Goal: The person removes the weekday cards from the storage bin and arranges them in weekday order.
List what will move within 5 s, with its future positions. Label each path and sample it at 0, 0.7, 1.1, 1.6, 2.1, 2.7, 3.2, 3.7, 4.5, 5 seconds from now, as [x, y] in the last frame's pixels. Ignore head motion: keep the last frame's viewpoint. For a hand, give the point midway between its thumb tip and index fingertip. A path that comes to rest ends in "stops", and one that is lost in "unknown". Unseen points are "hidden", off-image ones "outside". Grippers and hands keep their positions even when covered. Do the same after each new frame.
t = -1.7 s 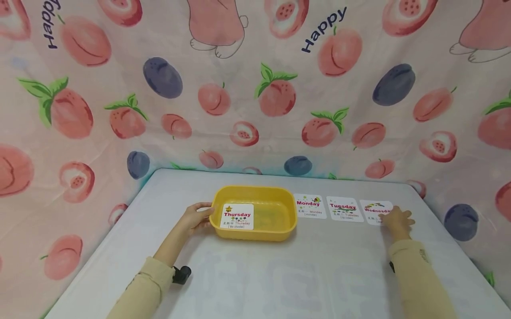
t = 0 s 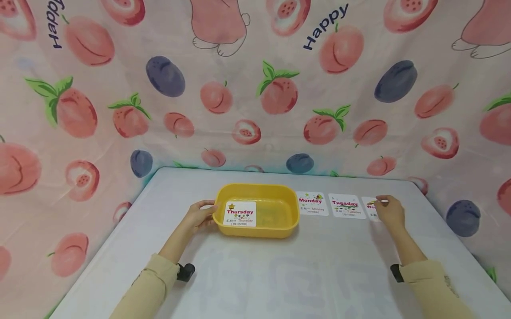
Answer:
right hand: [378, 200] [339, 196] [313, 196] [284, 201] [267, 204] [264, 205] [261, 206] [256, 204] stops

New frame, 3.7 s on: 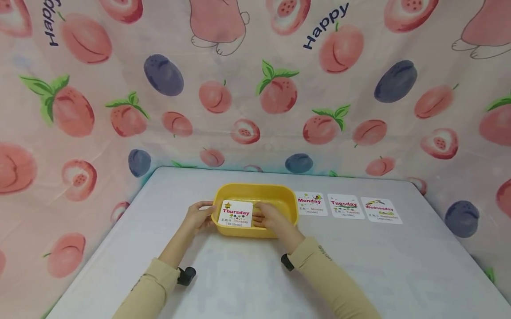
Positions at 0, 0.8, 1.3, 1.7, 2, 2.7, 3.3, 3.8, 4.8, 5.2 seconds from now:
Thursday card: [236, 214] [235, 211] [238, 210] [238, 207] [238, 207] [242, 200] [241, 199] [242, 198] [292, 221] [312, 231]
right hand: [255, 204] [249, 205] [252, 205] [254, 204] [254, 201] [260, 193] [257, 191] [259, 190] [308, 209] [327, 217]

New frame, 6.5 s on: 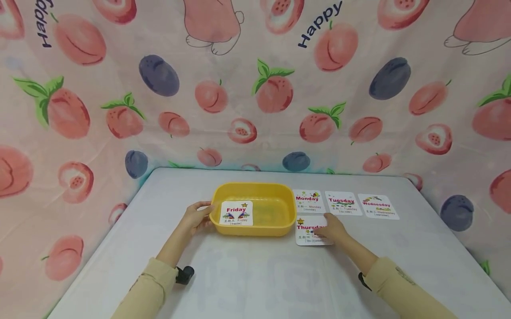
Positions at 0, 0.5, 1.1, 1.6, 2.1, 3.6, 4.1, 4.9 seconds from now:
right hand: [322, 222] [321, 224] [320, 226] [321, 224] [326, 218] [283, 201] [262, 203] [254, 204]

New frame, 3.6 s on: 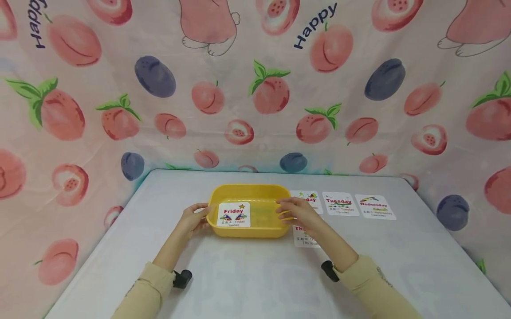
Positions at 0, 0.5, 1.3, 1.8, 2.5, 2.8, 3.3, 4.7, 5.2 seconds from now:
Friday card: [234, 214] [234, 214] [233, 214] [230, 214] [235, 209] [238, 208] [238, 203] [296, 219] [323, 227]
right hand: [280, 202] [260, 204] [251, 205] [247, 206] [252, 202] [254, 200] [254, 197] [317, 214] [342, 224]

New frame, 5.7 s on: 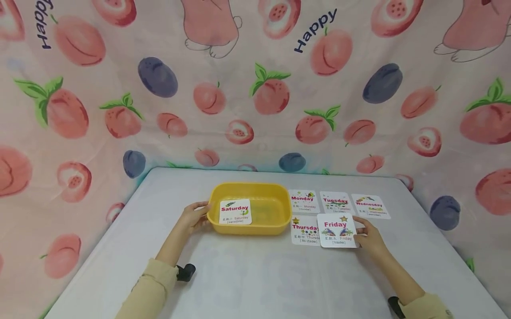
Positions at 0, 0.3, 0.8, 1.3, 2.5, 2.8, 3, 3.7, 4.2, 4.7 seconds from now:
right hand: [356, 228] [364, 230] [359, 228] [357, 229] [359, 225] [361, 221] [350, 213] [304, 199] [268, 199] [254, 203]

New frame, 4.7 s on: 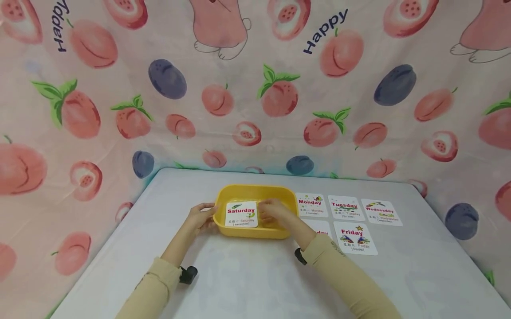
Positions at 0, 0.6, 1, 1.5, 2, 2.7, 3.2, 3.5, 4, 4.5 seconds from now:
Saturday card: [241, 214] [237, 214] [237, 211] [239, 211] [242, 206] [248, 198] [248, 195] [249, 196] [249, 198] [258, 201]
right hand: [261, 206] [255, 208] [251, 207] [254, 206] [259, 199] [262, 197] [262, 195] [264, 193] [266, 190] [275, 191]

